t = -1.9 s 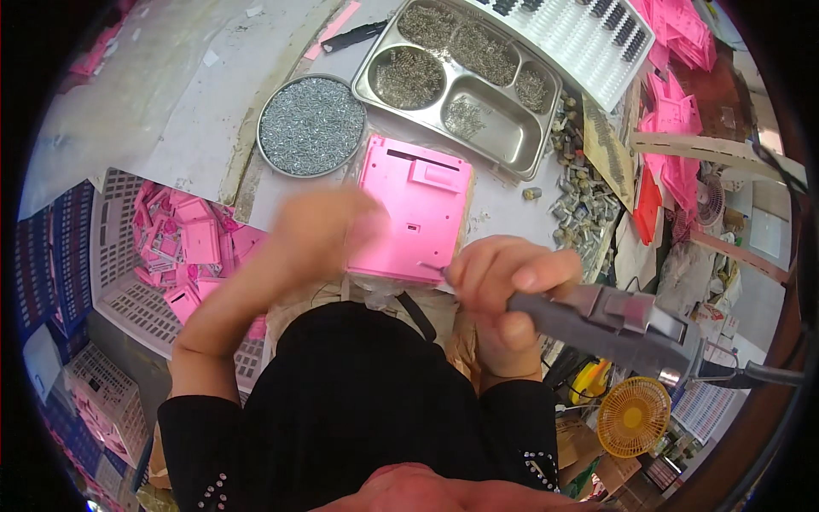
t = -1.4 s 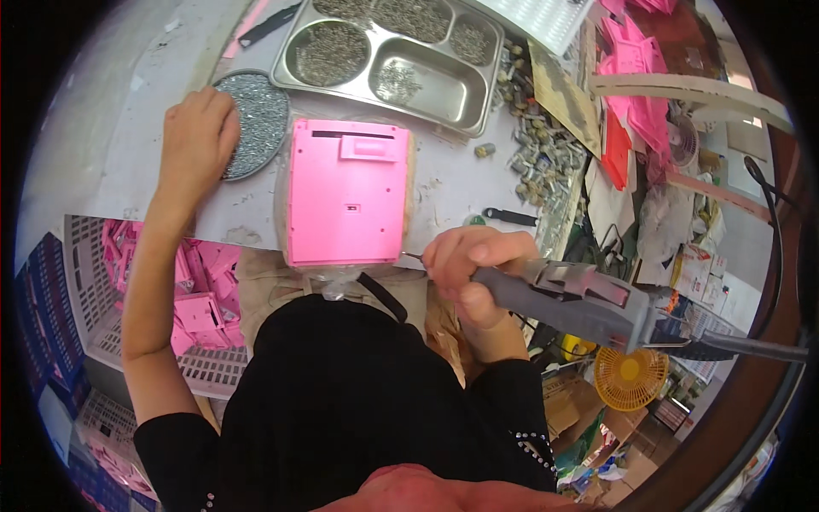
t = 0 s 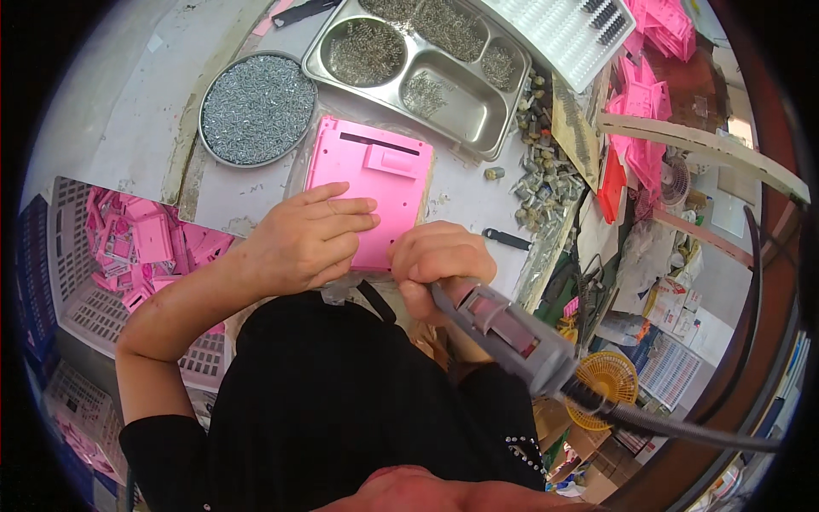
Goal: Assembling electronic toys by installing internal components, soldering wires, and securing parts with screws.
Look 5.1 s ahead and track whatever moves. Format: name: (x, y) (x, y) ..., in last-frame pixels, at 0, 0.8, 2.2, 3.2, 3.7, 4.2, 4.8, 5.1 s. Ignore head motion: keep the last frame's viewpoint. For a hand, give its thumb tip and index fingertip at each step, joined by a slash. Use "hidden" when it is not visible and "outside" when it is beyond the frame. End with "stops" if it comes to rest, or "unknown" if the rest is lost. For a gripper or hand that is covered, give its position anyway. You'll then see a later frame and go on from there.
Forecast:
gray electric screwdriver: (502, 333) (540, 177) (515, 122) (525, 162) (483, 170) (553, 232) (479, 250) (456, 272)
left hand: (346, 251)/(341, 248) (348, 255)/(345, 246) (268, 129)/(268, 122) (276, 118)/(265, 120) (281, 136)/(265, 136) (306, 193)/(301, 186) (263, 125)/(257, 121) (273, 110)/(268, 113)
right hand: (400, 275)/(424, 265) (440, 131)/(462, 121) (369, 80)/(389, 49) (335, 125)/(366, 88) (313, 138)/(343, 115) (315, 239)/(332, 148) (293, 258)/(308, 206) (279, 259)/(289, 233)

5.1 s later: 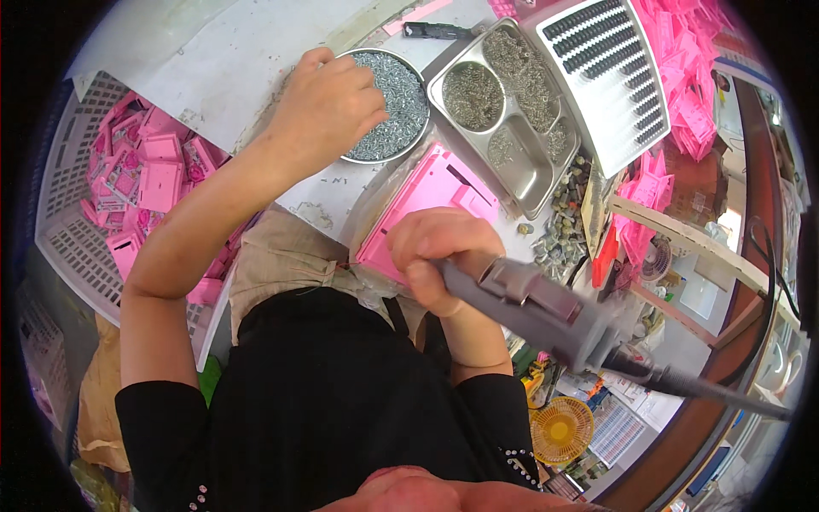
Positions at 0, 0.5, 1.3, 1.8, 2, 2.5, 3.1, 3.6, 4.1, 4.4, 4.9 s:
gray electric screwdriver: (525, 307) (581, 311) (572, 322) (690, 218) (690, 218) (690, 218) (665, 182) (656, 214) (643, 252) (594, 270) (507, 321)
left hand: (379, 112)/(372, 112) (370, 216)/(381, 203) (373, 265)/(368, 247) (353, 273)/(347, 264) (353, 274)/(351, 265) (352, 270)/(347, 260) (514, 208)/(555, 161) (638, 252)/(714, 226) (428, 204)/(438, 174) (359, 217)/(354, 203) (372, 269)/(356, 251)
right hand: (398, 264)/(425, 246) (466, 310)/(492, 262) (460, 354)/(489, 294) (378, 250)/(376, 223) (381, 259)/(379, 248) (384, 258)/(387, 245) (644, 148)/(666, 143) (573, 143)/(611, 122) (608, 221)/(643, 182) (522, 239)/(537, 207) (403, 283)/(442, 264)

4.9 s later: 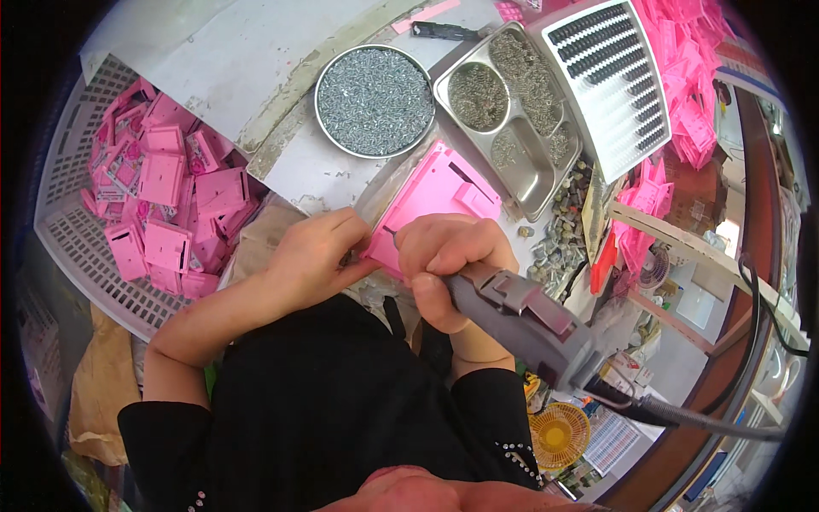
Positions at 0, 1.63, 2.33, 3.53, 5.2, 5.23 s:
gray electric screwdriver: (512, 315) (699, 213) (699, 213) (640, 156) (623, 246) (621, 249)
left hand: (372, 266)/(357, 246) (358, 270)/(356, 264) (344, 282)/(341, 270) (405, 84)/(390, 87) (409, 221)/(400, 221) (408, 222)/(399, 222)
right hand: (407, 275)/(446, 258) (380, 261)/(380, 255) (668, 334)/(686, 308) (575, 125)/(621, 104) (533, 234)/(602, 138) (533, 236)/(604, 141)

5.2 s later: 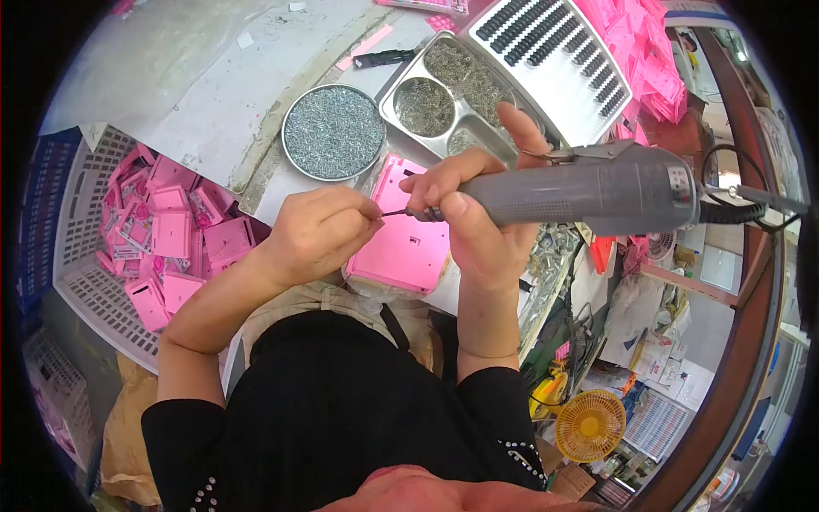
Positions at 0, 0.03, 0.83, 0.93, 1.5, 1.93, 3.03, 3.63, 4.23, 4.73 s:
gray electric screwdriver: (563, 192) (562, 195) (562, 214) (559, 211) (540, 223) (483, 259) (482, 308) (565, 289) (574, 296) (580, 317)
left hand: (374, 226)/(361, 225) (373, 226)/(361, 226) (374, 234)/(360, 232) (377, 236)/(366, 235) (341, 281)/(333, 275) (332, 268)/(324, 260) (329, 187)/(322, 178) (357, 148)/(356, 121) (419, 204)/(429, 182) (424, 210)/(438, 187)
right hand: (445, 195)/(503, 99) (446, 197)/(506, 101) (462, 222)/(525, 109) (467, 220)/(527, 107) (448, 223)/(491, 130) (366, 249)/(392, 222) (374, 301)/(397, 272) (485, 295)/(508, 235) (519, 282)/(536, 244) (534, 316)/(546, 276)

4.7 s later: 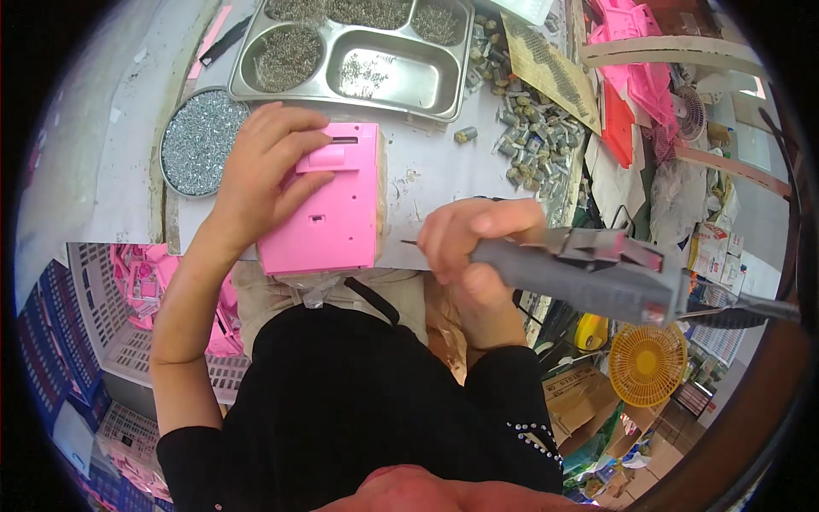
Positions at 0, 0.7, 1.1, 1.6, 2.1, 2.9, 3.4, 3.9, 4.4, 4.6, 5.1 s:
gray electric screwdriver: (563, 271) (593, 185) (576, 129) (550, 189) (516, 260) (609, 114) (598, 82) (592, 86) (607, 25) stops
pink toy with closed back cover: (320, 198) (317, 201) (261, 219) (314, 200) (317, 204) (157, 279) (151, 303) hidden hidden hidden hidden
pink toy shell with circuit board: hidden hidden hidden hidden hidden outside outside outside hidden (275, 91) (318, 199)
left hand: (322, 171)/(320, 139) (310, 184)/(302, 146) (238, 190)/(221, 157) (328, 162)/(326, 131) (319, 170)/(318, 141) (150, 274)/(126, 253) (156, 317)/(141, 307) outside unknown
right hand: (469, 290)/(481, 214) (473, 176)/(491, 113) (454, 128)/(473, 70) (402, 202)/(420, 124) (378, 248)/(393, 204) (521, 96)/(548, 60) (514, 72)/(534, 39) (505, 80)/(534, 44) (444, 190)/(432, 154) (349, 138)/(308, 119) (359, 195)/(380, 140)

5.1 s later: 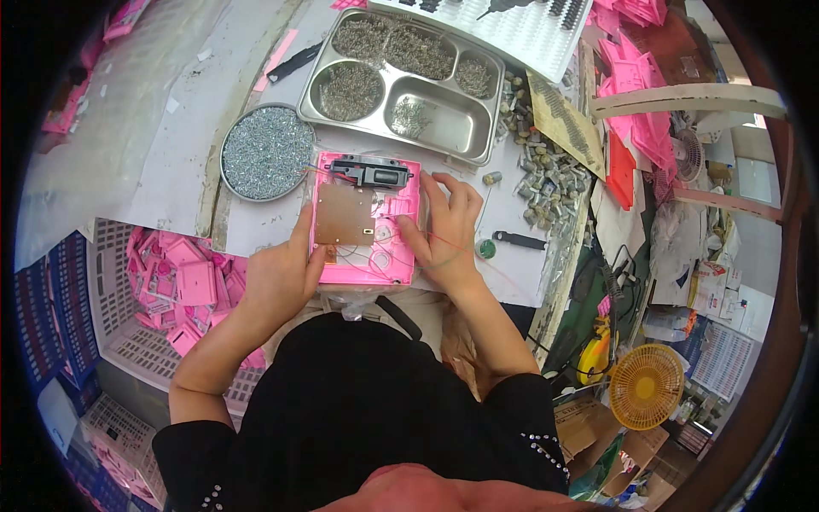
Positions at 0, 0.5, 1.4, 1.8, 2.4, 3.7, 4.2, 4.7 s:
left hand: (319, 251)/(305, 203) (369, 297)/(382, 251) (328, 319)/(325, 311) (318, 288)/(314, 276) (318, 294)/(316, 282) (314, 284)/(343, 255) (304, 216)/(326, 181) (423, 102)/(419, 100)
right hand: (401, 220)/(425, 175) (392, 306)/(387, 275) (331, 289)/(330, 269) (348, 276)/(348, 256) (454, 0)/outside (385, 269)/(384, 255) (520, 188)/(522, 175) (531, 156)/(534, 153)

